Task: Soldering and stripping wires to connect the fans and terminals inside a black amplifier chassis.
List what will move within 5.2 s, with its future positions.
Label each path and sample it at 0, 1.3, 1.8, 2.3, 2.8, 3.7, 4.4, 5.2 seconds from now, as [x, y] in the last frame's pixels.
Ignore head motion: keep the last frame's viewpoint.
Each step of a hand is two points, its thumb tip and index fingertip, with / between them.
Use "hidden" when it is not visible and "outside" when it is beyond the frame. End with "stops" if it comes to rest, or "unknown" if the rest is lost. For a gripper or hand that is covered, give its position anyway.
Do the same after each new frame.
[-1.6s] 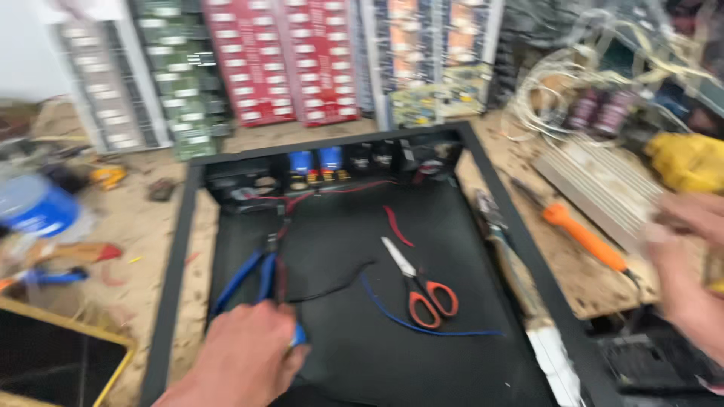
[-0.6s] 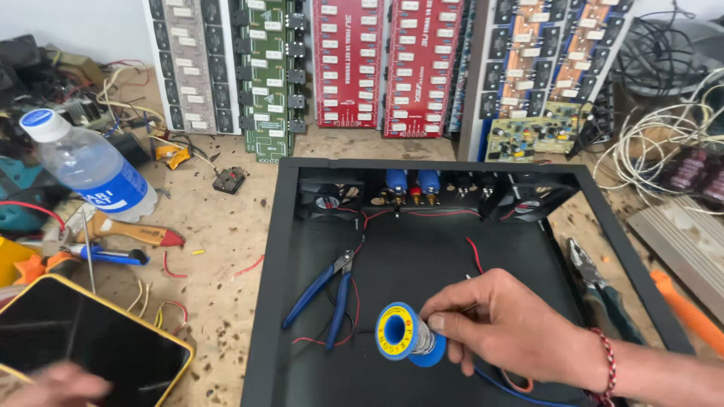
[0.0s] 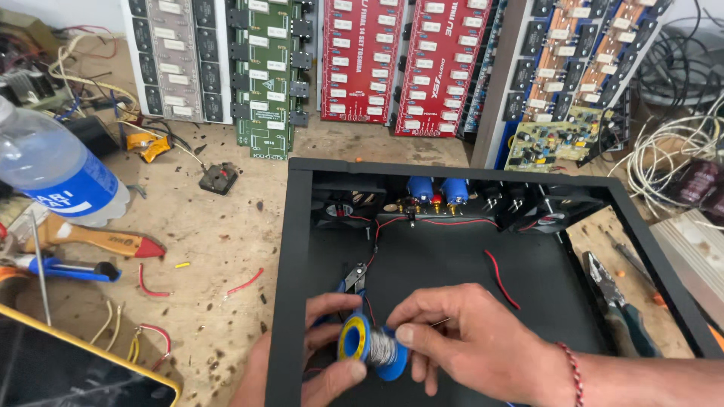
blue solder wire spool: [372, 347] [427, 322] [378, 309] [361, 302] [365, 301] [367, 302] stops
orange-handled soldering iron: [658, 298] [658, 298] [658, 298] [643, 249] [623, 187] [573, 198] stops
left hand: [363, 363]/[359, 303] [435, 322]/[472, 305] [383, 272]/[386, 252] [377, 261]/[383, 239] [368, 263]/[378, 242] [366, 263]/[378, 244] [377, 266]/[382, 242] [375, 264]/[383, 240]
right hand: [400, 331]/[389, 340] [515, 256]/[508, 255] outside unknown

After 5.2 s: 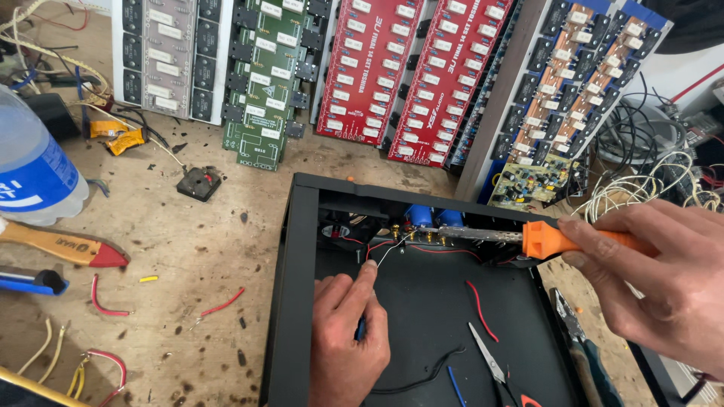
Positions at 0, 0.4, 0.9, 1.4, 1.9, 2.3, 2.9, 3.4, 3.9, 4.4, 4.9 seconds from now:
blue solder wire spool: [361, 329] [360, 328] [360, 324] [361, 323] [363, 322] [364, 320] [363, 318] stops
right hand: [571, 255]/[562, 222] [569, 252]/[563, 220] [569, 254]/[564, 222] [571, 254]/[565, 224] [571, 252]/[566, 221] [571, 257]/[565, 227] [572, 264]/[565, 226] [571, 262]/[563, 225] [572, 264]/[562, 226] [572, 264]/[562, 226] [569, 270]/[557, 226]

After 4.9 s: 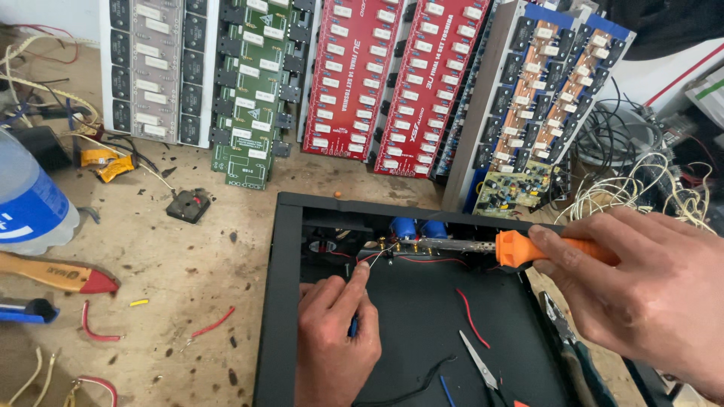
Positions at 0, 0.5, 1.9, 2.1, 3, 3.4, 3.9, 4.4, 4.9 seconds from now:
blue solder wire spool: [353, 327] [353, 333] [394, 337] [384, 331] [388, 313] stops
orange-handled soldering iron: [523, 249] [556, 237] [658, 282] [558, 258] [518, 267] [515, 268] [522, 267] [524, 268] [528, 269]
left hand: [360, 289]/[369, 266] [362, 292]/[371, 274] [394, 297]/[414, 276] [386, 290]/[403, 269] [387, 274]/[404, 257] stops
right hand: [547, 274]/[533, 231] [577, 261]/[574, 221] [676, 305]/[680, 269] [573, 271]/[578, 248] [525, 285]/[531, 253] [525, 290]/[530, 251] [527, 283]/[535, 250] [528, 283]/[537, 255] [534, 285]/[541, 253]

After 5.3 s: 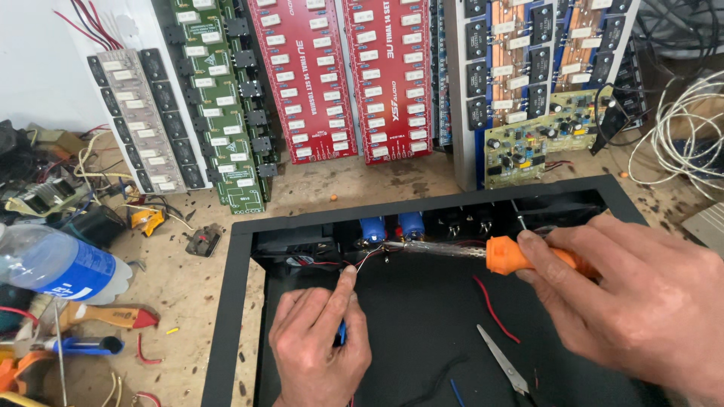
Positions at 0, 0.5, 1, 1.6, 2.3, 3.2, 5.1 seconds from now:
orange-handled soldering iron: [512, 256] [512, 258] [511, 259] [511, 258] [509, 260] [517, 262] outside
left hand: [348, 289]/[353, 268] [351, 287]/[355, 266] [353, 286]/[358, 263] [353, 285]/[358, 262] [353, 282]/[359, 260] [353, 281]/[361, 259] [441, 354]/[426, 323]
right hand: [527, 272]/[523, 237] [527, 271]/[519, 236] [527, 269]/[519, 239] [531, 270]/[523, 240] [539, 261]/[523, 245] [543, 263]/[525, 245] outside

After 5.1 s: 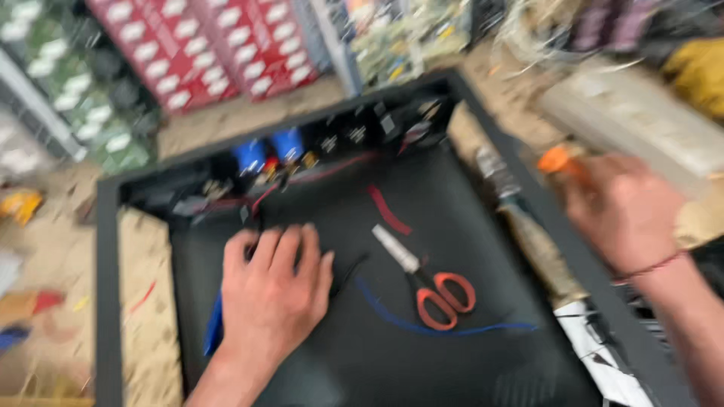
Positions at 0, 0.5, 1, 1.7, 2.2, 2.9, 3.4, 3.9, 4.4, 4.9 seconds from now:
orange and black scissors: [423, 279] [423, 279] [423, 279] [412, 259] [413, 258] [338, 271] [329, 285] [337, 285] stops
short black wire: [345, 277] [345, 277] [355, 267] [246, 266] hidden hidden hidden hidden hidden [297, 338]
left hand: [324, 257]/[308, 234] [246, 350]/[261, 336] [326, 307]/[337, 286] [220, 269]/[231, 255] [299, 301]/[318, 289] [276, 293]/[283, 282] [283, 298]/[293, 288] [271, 299]/[288, 289] [274, 301]/[284, 302] [276, 298]/[301, 299]

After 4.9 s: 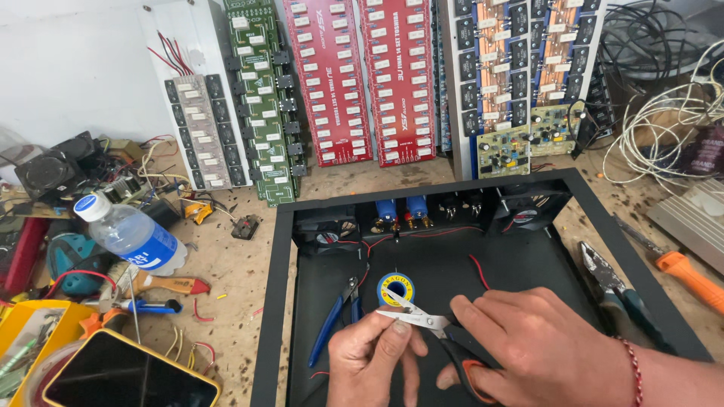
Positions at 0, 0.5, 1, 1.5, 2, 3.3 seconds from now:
orange and black scissors: [443, 329] [444, 329] [445, 331] [443, 328] [499, 332] [529, 385]
short black wire: [397, 367] [397, 366] [397, 364] [400, 368] [397, 315] [418, 350]
left hand: [405, 320]/[421, 328] [404, 319]/[421, 318] [396, 314]/[409, 306] [398, 320]/[409, 313] [395, 321]/[394, 305] [419, 349]/[417, 345]
right hand: [464, 361]/[456, 303] [467, 352]/[460, 313] [471, 362]/[464, 302] [467, 360]/[461, 297] [526, 363]/[522, 348] [444, 322]/[472, 352]

